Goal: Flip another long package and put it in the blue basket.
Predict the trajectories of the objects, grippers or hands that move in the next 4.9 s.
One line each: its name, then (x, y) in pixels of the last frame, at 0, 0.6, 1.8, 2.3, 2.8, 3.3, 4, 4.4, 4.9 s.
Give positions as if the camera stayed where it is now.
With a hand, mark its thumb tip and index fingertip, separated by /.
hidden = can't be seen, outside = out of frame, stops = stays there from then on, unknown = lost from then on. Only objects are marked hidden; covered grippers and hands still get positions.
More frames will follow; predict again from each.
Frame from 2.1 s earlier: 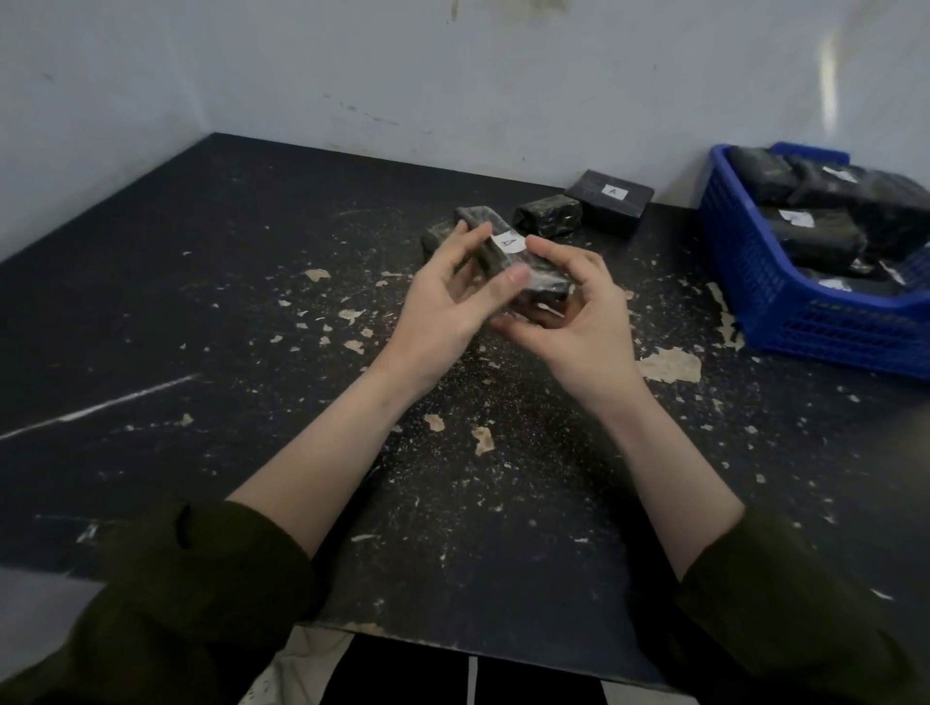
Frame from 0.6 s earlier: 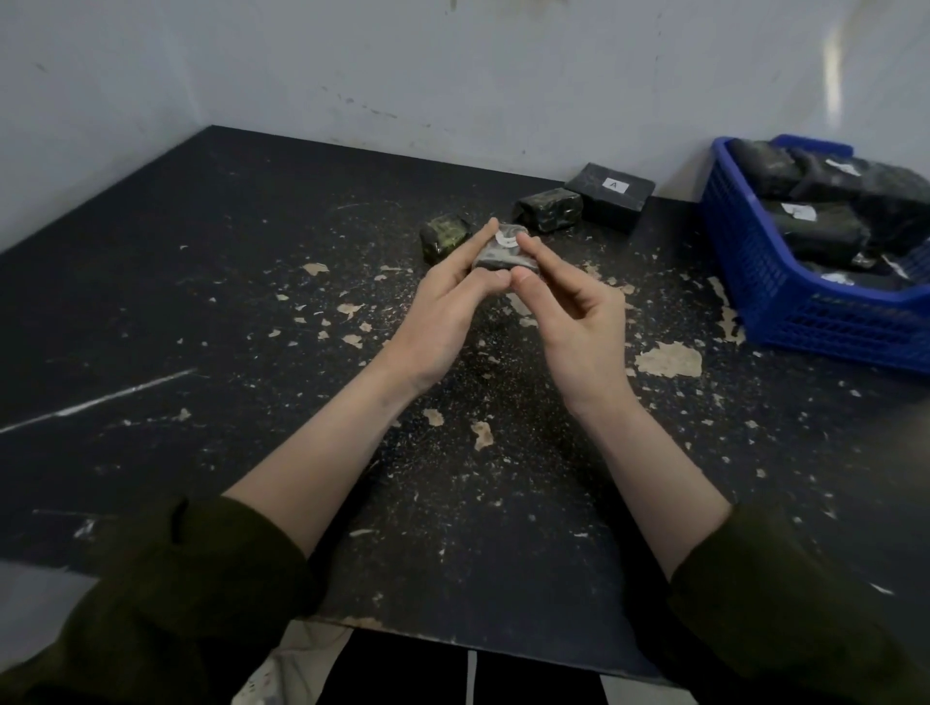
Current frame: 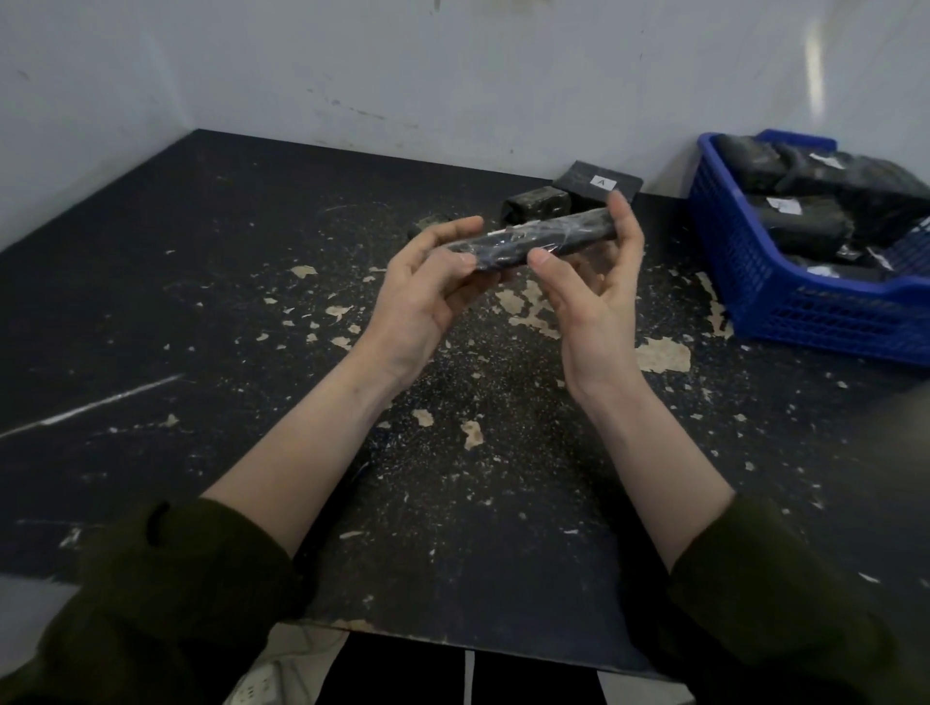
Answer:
long black plastic-wrapped package: (529, 240) (507, 261) (510, 252) (498, 262) (507, 232) (506, 231) (504, 275) (512, 278) (487, 278)
left hand: (479, 270)/(486, 237) (464, 261)/(464, 249) (506, 272)/(493, 234) (494, 282)/(494, 239) (519, 266)/(473, 233) (476, 291)/(482, 215) (505, 286)/(450, 234) (493, 302)/(453, 234) (480, 246)/(433, 247)
right hand: (526, 256)/(598, 196) (525, 268)/(571, 242) (491, 284)/(521, 228) (515, 264)/(519, 244) (528, 263)/(537, 244) (544, 255)/(583, 225) (512, 275)/(555, 255) (522, 260)/(544, 269) (489, 295)/(530, 267)

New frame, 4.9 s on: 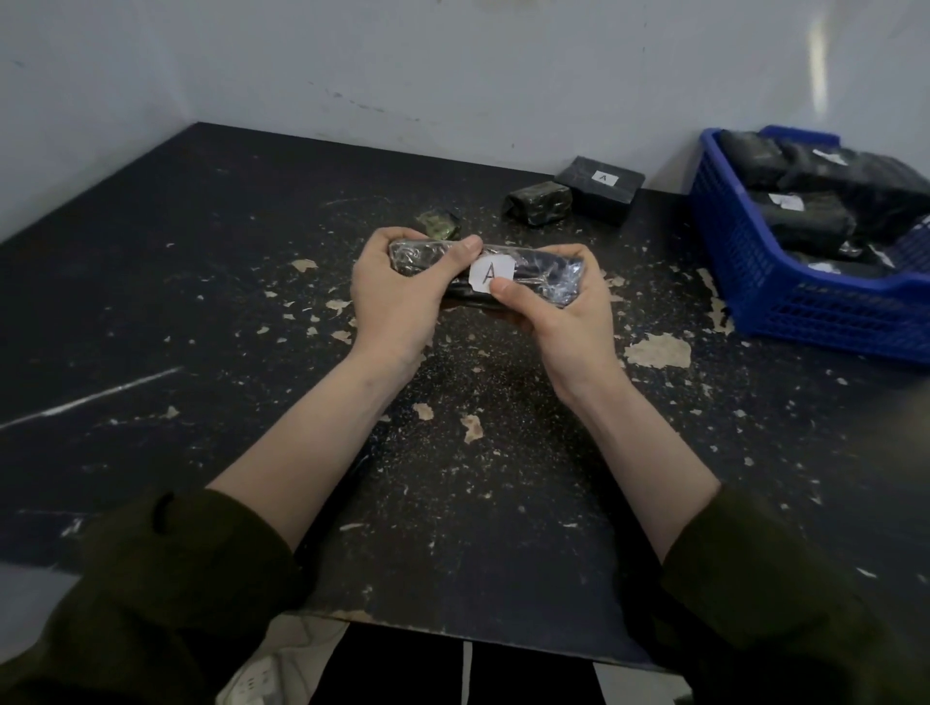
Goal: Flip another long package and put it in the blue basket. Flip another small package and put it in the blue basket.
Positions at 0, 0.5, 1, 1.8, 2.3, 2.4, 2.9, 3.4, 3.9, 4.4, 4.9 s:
long black plastic-wrapped package: (488, 272) (511, 269) (793, 266) outside (894, 264) (878, 270) (852, 308) (853, 312) hidden hidden hidden
left hand: (481, 240)/(434, 241) (482, 261)/(456, 238) (684, 253)/(682, 207) outside (812, 264)/(813, 240) (795, 273)/(796, 254) (769, 249)/(766, 258) (719, 203)/(714, 198) (425, 234)/(426, 233) (407, 269)/(384, 207) (409, 253)/(383, 213)
right hand: (490, 289)/(531, 262) (511, 283)/(544, 261) (807, 306)/(901, 270) outside outside outside (902, 284)/(895, 291) (908, 193)/(887, 198) (762, 218)/(790, 244) (568, 201)/(595, 158) (436, 248)/(422, 201)

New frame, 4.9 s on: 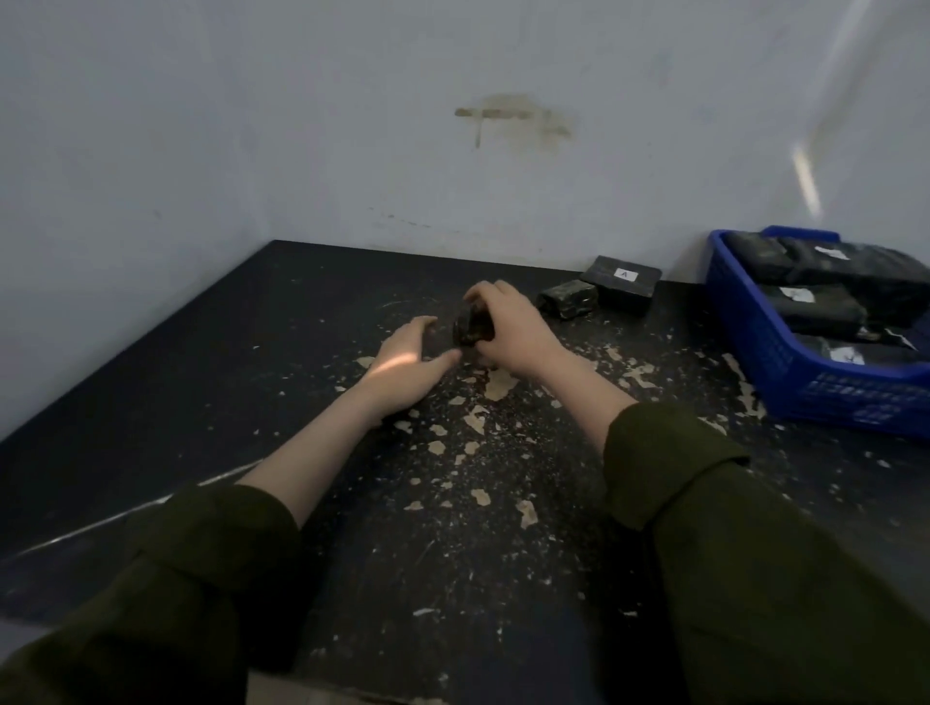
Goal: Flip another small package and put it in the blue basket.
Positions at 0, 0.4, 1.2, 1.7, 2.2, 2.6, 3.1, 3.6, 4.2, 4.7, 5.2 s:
small square dark green wrapped package: (471, 324) (518, 321) (582, 351) (581, 364) (588, 368) (570, 384) (581, 374) (581, 377) (577, 373) (590, 368) (584, 366)
left hand: (460, 349)/(435, 315) (495, 336)/(497, 321) (574, 381)/(571, 323) (567, 367)/(567, 345) (580, 372)/(563, 357) (564, 373)/(574, 351) (581, 375)/(571, 359) (570, 376)/(564, 354) (563, 371)/(555, 352) (585, 386)/(571, 343) (565, 367)/(562, 352)
right hand: (481, 343)/(469, 304) (545, 349)/(535, 302) (605, 364)/(598, 348) (589, 369)/(589, 356) (588, 376)/(583, 372) (574, 383)/(574, 363) (587, 374)/(590, 355) (588, 377)/(588, 361) (576, 387)/(590, 349) (594, 375)/(597, 357) (580, 380)/(593, 357)

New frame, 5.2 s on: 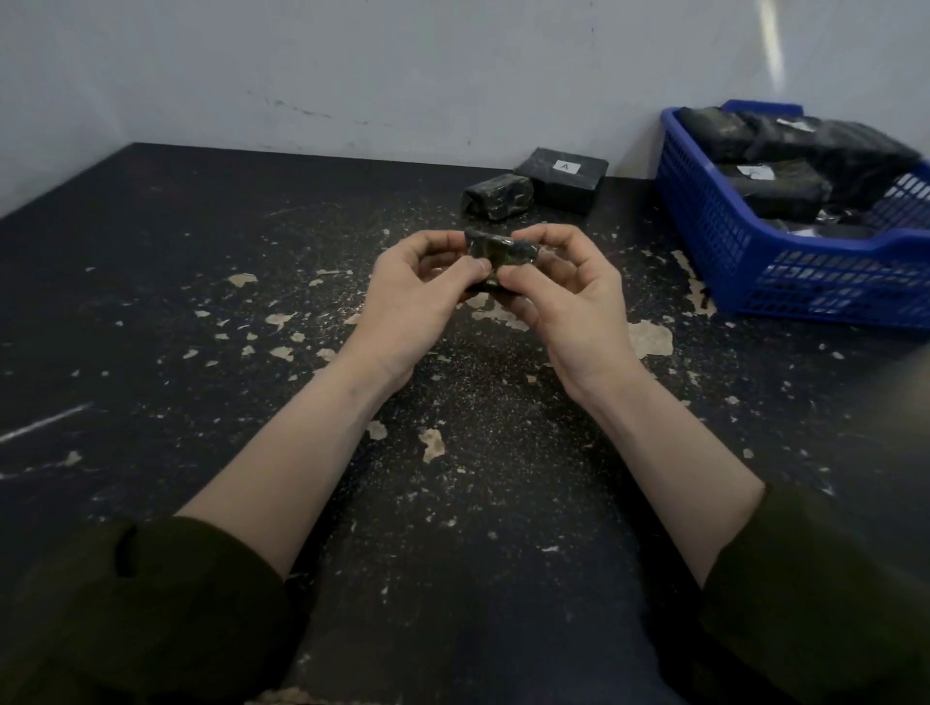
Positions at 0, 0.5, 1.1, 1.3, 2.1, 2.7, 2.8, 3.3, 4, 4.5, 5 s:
left hand: (481, 265)/(475, 246) (487, 268)/(477, 236) (485, 276)/(482, 233) (475, 270)/(473, 232) (481, 258)/(470, 232) (462, 250)/(464, 240) (480, 239)/(475, 237) (495, 259)/(483, 238) (486, 253)/(480, 231) (496, 264)/(480, 232) (477, 251)/(464, 234)
right hand: (498, 279)/(511, 247) (504, 283)/(509, 238) (511, 280)/(510, 244) (501, 284)/(505, 245) (505, 271)/(509, 238) (518, 264)/(536, 219) (511, 264)/(524, 225) (503, 268)/(512, 240) (509, 263)/(531, 233) (514, 265)/(528, 234) (510, 260)/(526, 227)

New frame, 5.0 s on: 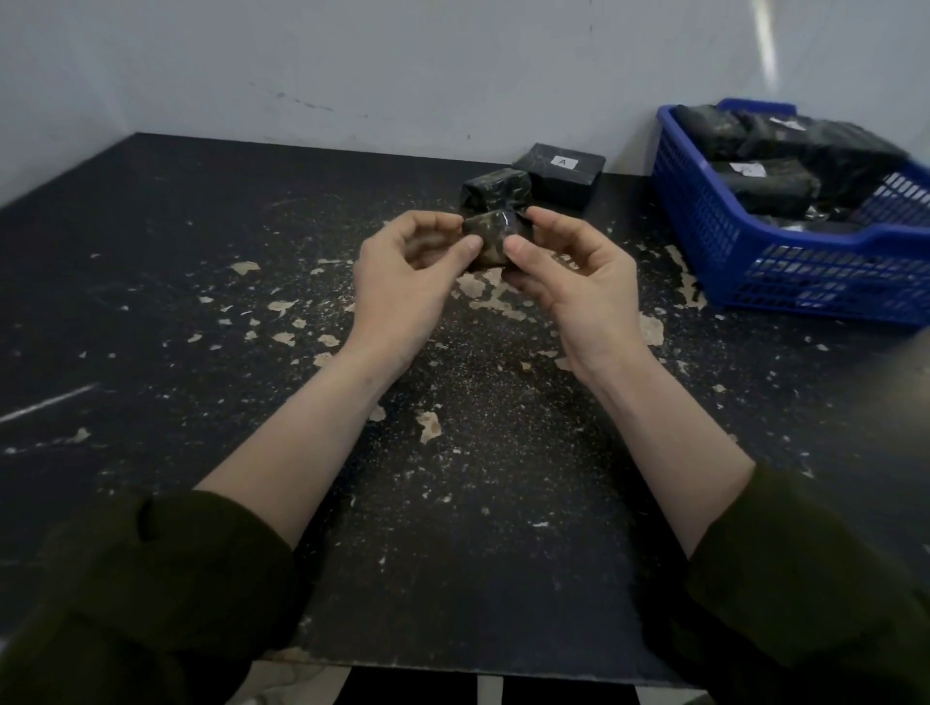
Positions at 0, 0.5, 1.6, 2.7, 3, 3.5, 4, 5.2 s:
small square dark green wrapped package: (494, 240) (489, 249) (501, 247) (491, 245) (485, 240) (493, 248) (501, 231) outside
left hand: (475, 241)/(462, 224) (482, 243)/(462, 213) (487, 254)/(481, 221) (472, 233)/(461, 243) (468, 246)/(454, 238) (489, 261)/(483, 245) (489, 241)/(473, 218) (858, 211)/(843, 201)
right hand: (506, 250)/(522, 218) (501, 256)/(516, 218) (508, 251)/(528, 230) (506, 281)/(524, 233) (511, 261)/(511, 226) (505, 263)/(509, 234) (505, 257)/(521, 220) outside

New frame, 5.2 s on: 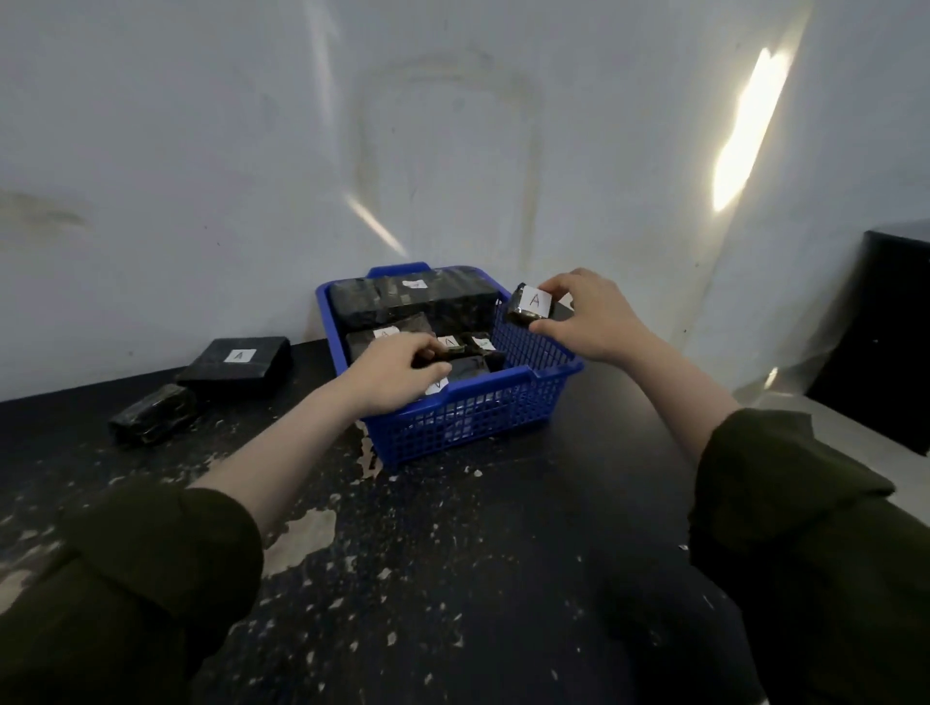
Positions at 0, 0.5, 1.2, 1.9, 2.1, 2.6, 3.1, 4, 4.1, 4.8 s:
small square dark green wrapped package: (532, 305) (503, 360) (498, 362) (492, 365) (492, 365) (492, 365) hidden hidden hidden hidden
small oblong dark wrapped package: (154, 414) (154, 414) (154, 414) (154, 414) (119, 427) (48, 523) (91, 538) (81, 562) (73, 567) (77, 552)
left hand: (450, 363)/(447, 350) (460, 368)/(447, 371) (333, 377)/(321, 335) (47, 506)/outside (44, 500)/(7, 464) (31, 536)/(24, 488) (48, 549)/(64, 535) (70, 559)/(64, 562) (64, 559)/(57, 568) (53, 552)/(67, 542)
right hand: (530, 327)/(538, 299) (515, 368)/(495, 344) (386, 345)/(360, 284) (177, 428)/(117, 388) (142, 433)/(104, 397) (53, 495)/(72, 514) (116, 544)/(114, 516) (108, 547)/(101, 515) (101, 550)/(90, 518) (115, 535)/(101, 500)

